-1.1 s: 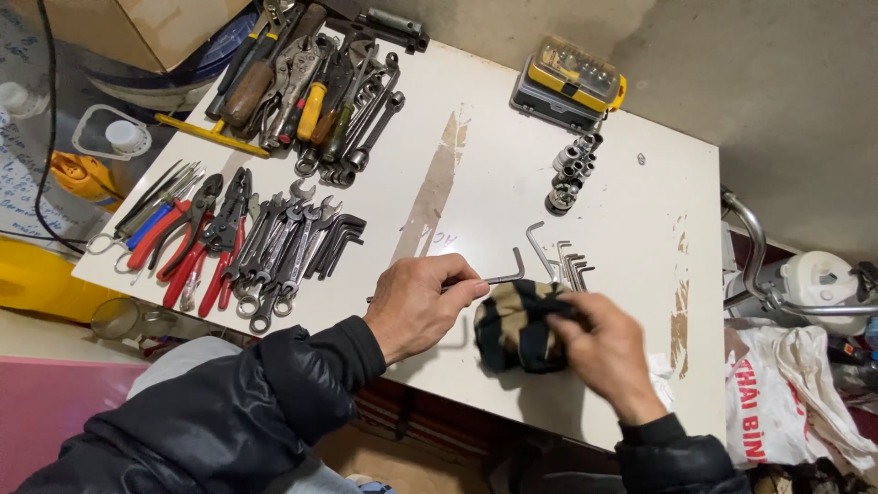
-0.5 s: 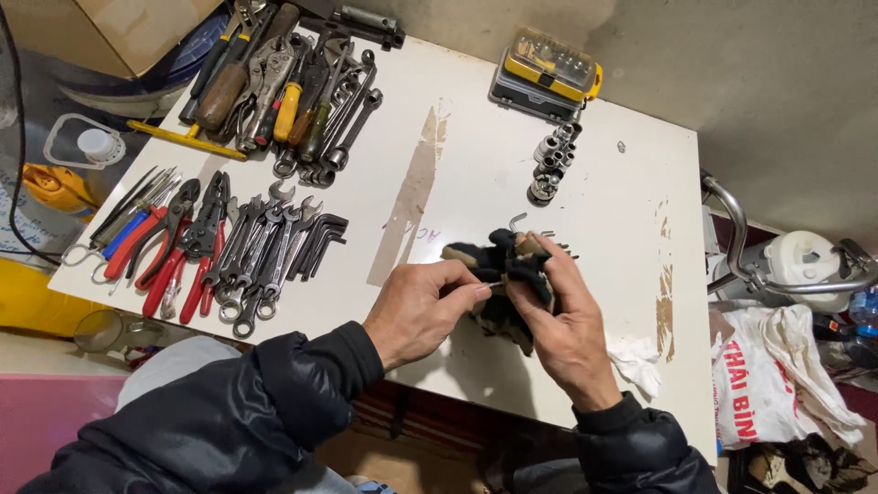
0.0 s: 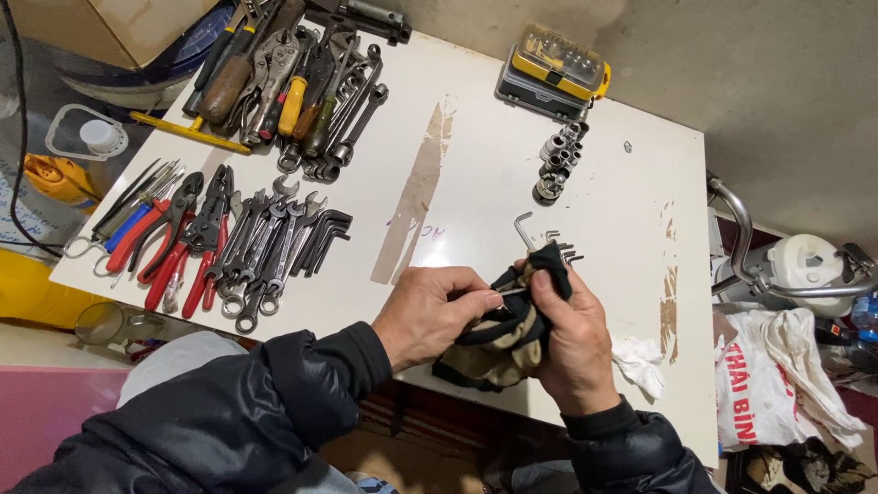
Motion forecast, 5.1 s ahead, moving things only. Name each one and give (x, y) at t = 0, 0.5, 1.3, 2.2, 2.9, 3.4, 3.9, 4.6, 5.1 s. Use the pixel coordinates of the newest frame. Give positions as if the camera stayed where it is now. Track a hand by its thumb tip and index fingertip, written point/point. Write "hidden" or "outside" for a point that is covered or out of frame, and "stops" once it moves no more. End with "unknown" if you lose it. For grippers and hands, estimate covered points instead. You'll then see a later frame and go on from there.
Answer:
long silver L-shaped hex key: (505, 292) (498, 306) (512, 319) (522, 331) (514, 302) (510, 277) (517, 293) (487, 274) (437, 218)
black and tan striped cloth: (505, 329) (511, 306) (527, 320) (548, 308) (539, 326) (536, 296) (530, 348) (531, 323) (545, 307)
left hand: (497, 291)/(494, 301) (498, 304)/(486, 311) (503, 313)/(497, 322) (506, 330)/(502, 341) (505, 305)/(504, 327) (498, 283)/(501, 309) (506, 290)/(505, 314) (516, 301)/(509, 301) (463, 234)/(468, 239)
right hand: (539, 271)/(524, 264) (519, 295)/(506, 281) (539, 291)/(531, 276) (577, 261)/(580, 240) (540, 309)/(558, 257) (553, 296)/(550, 259) (562, 287)/(554, 270) (574, 285)/(546, 260) (647, 270)/(630, 247)

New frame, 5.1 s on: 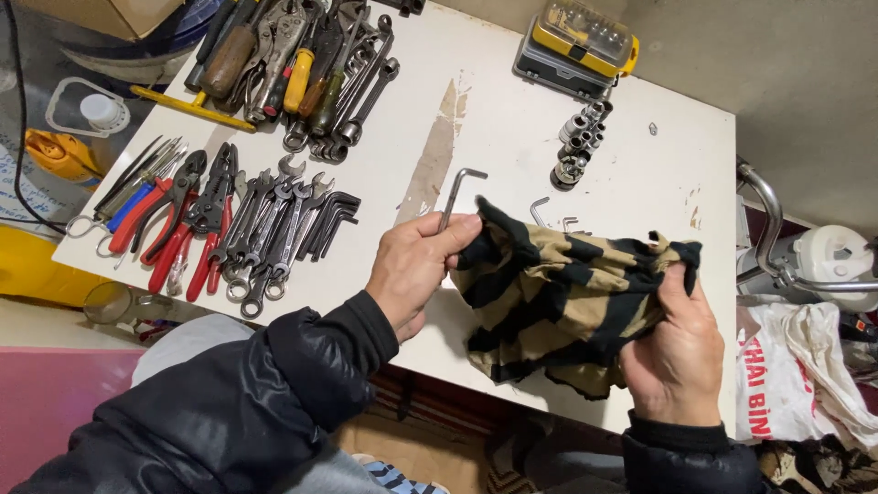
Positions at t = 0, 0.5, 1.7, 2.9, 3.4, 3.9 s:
long silver L-shaped hex key: (450, 203) (415, 170) (494, 223) (510, 241) (519, 248) (527, 254)
black and tan striped cloth: (562, 299) (560, 293) (563, 310) (549, 303) (531, 326) (588, 291)
left hand: (477, 221)/(482, 226) (445, 186)/(450, 181) (509, 255)/(516, 239) (503, 253)/(517, 283) (525, 297)/(515, 329) (516, 265)/(525, 290)
right hand: (674, 263)/(655, 237) (657, 271)/(652, 259) (627, 291)/(659, 226) (582, 290)/(571, 251) (550, 290)/(549, 267) (645, 270)/(637, 240)

